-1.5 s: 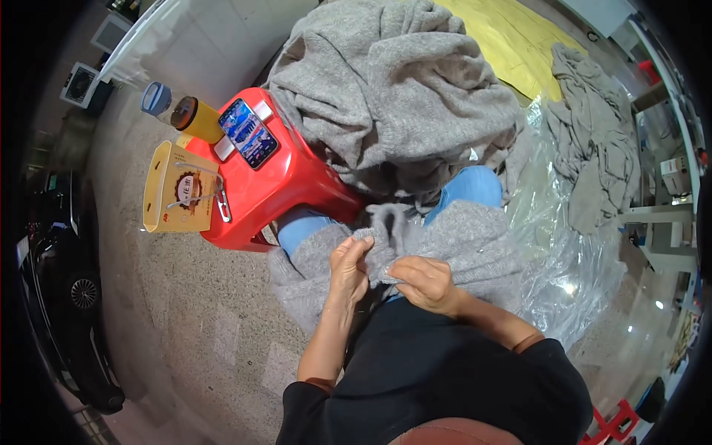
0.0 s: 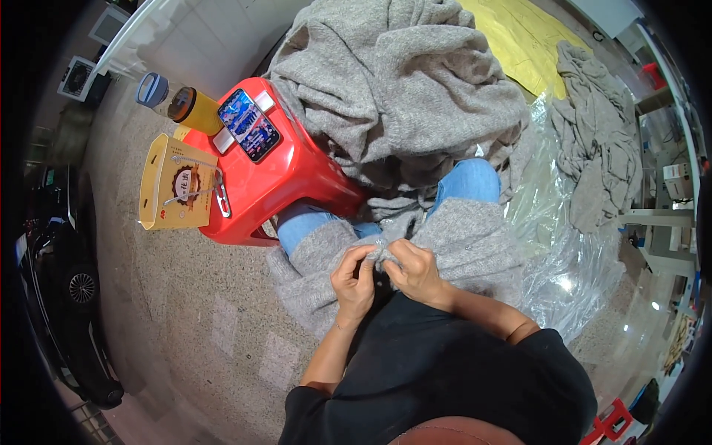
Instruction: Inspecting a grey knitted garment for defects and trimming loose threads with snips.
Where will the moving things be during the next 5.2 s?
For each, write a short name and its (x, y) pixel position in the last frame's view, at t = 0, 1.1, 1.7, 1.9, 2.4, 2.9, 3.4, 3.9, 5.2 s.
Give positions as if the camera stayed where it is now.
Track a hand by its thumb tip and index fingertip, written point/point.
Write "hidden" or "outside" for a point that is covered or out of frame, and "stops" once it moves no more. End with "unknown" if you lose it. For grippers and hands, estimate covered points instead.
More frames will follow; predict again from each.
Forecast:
left hand: (372, 257)/(370, 243) (372, 244)/(373, 238) (371, 240)/(364, 240) (376, 243)/(377, 236) (339, 241)/(342, 239) (378, 239)/(381, 240) (384, 242)/(384, 241) (386, 259)/(386, 254) (239, 164)/(247, 150)
right hand: (388, 261)/(392, 258) (385, 229)/(386, 225) (384, 242)/(382, 236) (386, 249)/(382, 241) (455, 230)/(443, 214) (412, 259)/(399, 245) (410, 258)/(401, 247) (407, 263)/(399, 250) (425, 243)/(422, 233)

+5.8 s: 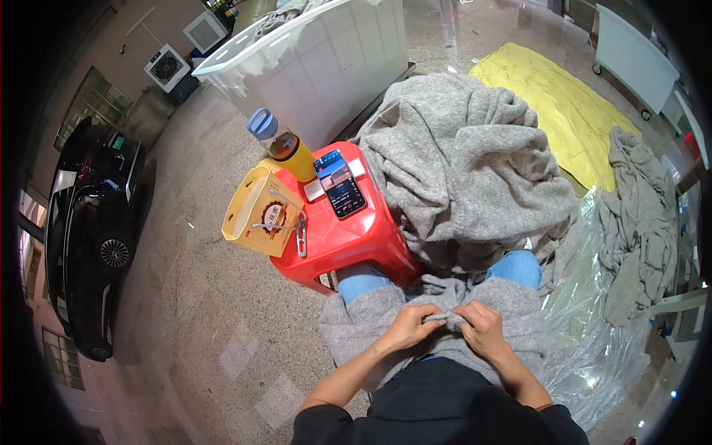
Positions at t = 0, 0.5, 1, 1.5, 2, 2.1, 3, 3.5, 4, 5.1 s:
left hand: (442, 325)/(440, 315) (402, 294)/(411, 294) (437, 320)/(436, 311) (433, 313)/(435, 304) (424, 302)/(423, 305) (426, 303)/(425, 307) (391, 290)/(402, 293) (408, 318)/(409, 312) (428, 326)/(426, 319) (419, 324)/(418, 320)
right hand: (464, 321)/(458, 313) (492, 305)/(488, 287) (454, 299)/(455, 302) (444, 299)/(447, 304) (444, 305)/(446, 311) (440, 309)/(442, 315) (440, 305)/(438, 301) (431, 309)/(431, 313) (435, 308)/(435, 312) (435, 306)/(437, 312)

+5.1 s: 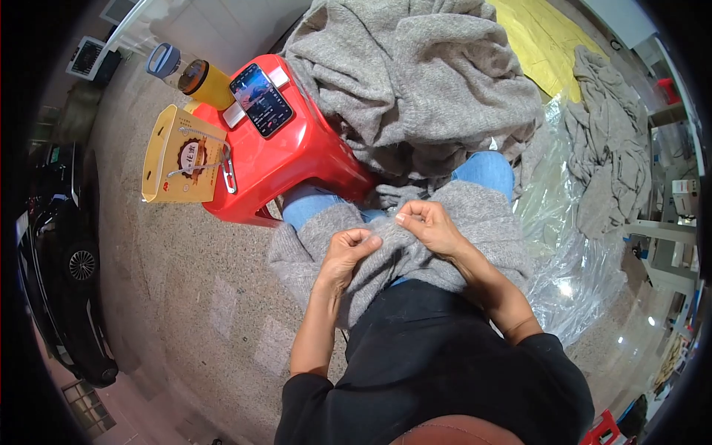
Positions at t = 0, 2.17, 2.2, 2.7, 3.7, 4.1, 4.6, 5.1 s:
grey knitted garment: (398, 249) (399, 248) (399, 248) (402, 232) (397, 246) (402, 241) stops
left hand: (381, 243)/(379, 239) (386, 229)/(385, 223) (387, 230)/(386, 224) (332, 221)/(338, 217) (381, 224)/(384, 221) (388, 226)/(387, 224) (392, 242)/(390, 236) (391, 236)/(390, 229)
right hand: (396, 220)/(399, 227) (394, 240)/(397, 236) (394, 243)/(398, 237) (462, 201)/(459, 190) (407, 236)/(399, 231) (414, 233)/(405, 226) (415, 243)/(406, 234) (408, 244)/(409, 235)

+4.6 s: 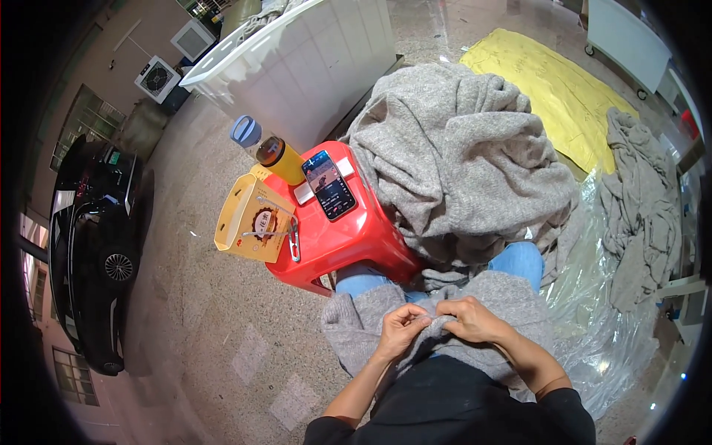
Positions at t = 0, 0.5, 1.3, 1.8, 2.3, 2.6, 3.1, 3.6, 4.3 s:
grey knitted garment: (436, 325) (436, 322) (455, 320) (466, 314) (468, 315) (468, 317) (467, 315) (468, 310) (470, 307)
left hand: (428, 322)/(426, 316) (427, 316)/(428, 310) (442, 324)/(441, 315) (430, 330)/(431, 326) (431, 331)/(434, 322) (419, 317)/(420, 313) (382, 299)/(396, 296) (425, 306)/(428, 306) (435, 310)/(432, 307)
right hand: (447, 324)/(441, 315) (441, 324)/(443, 316) (439, 329)/(438, 298) (432, 323)/(440, 320) (434, 335)/(441, 332) (439, 330)/(443, 323) (489, 312)/(489, 293) (448, 325)/(439, 315) (452, 320)/(445, 311)

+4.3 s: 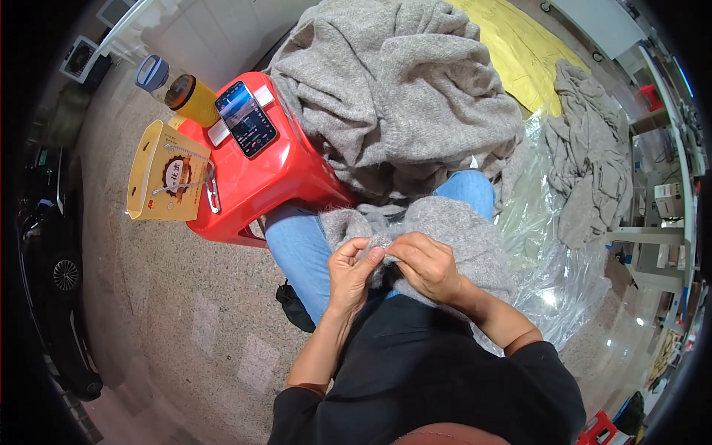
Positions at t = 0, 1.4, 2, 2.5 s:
grey knitted garment: (421, 243) (443, 250) (433, 248) hidden
left hand: (380, 249)/(376, 246) (357, 252)/(356, 251) (382, 253)/(384, 245) (398, 237)/(399, 224)
right hand: (401, 259)/(393, 249) (382, 271)/(387, 271) (409, 256)/(393, 240) unknown

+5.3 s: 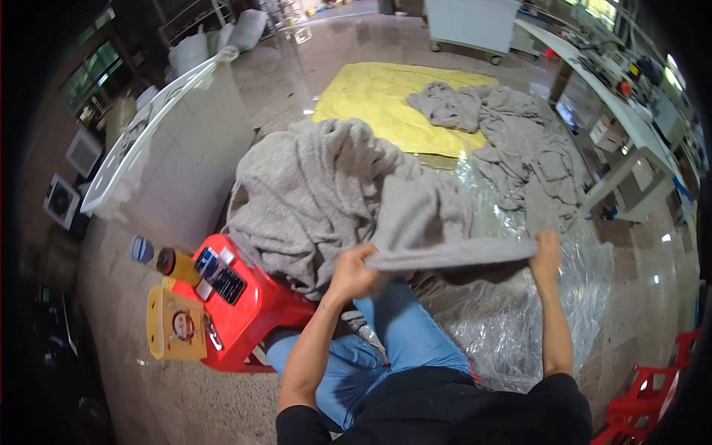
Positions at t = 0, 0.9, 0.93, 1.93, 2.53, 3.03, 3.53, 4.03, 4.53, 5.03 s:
grey knitted garment: (434, 234) (381, 352) (384, 349) (362, 367) (364, 369) (358, 365) (361, 370) (356, 367) (360, 366) (351, 368)
left hand: (381, 271)/(380, 262) (308, 401)/(303, 391) (329, 394)/(324, 384) (353, 353)/(351, 347) (339, 357)/(338, 354) (335, 359)/(338, 354) (347, 369)/(342, 363) (341, 368)/(337, 362) (337, 376)/(336, 369) (319, 366)/(318, 361)
right hand: (535, 251)/(535, 236) (445, 252)/(447, 248) (460, 242)/(463, 239) (368, 359)/(350, 357) (362, 371)/(344, 369) (359, 362)/(349, 357) (361, 362)/(350, 355) (353, 366)/(354, 359) (375, 345)/(368, 339) (385, 321)/(362, 309)

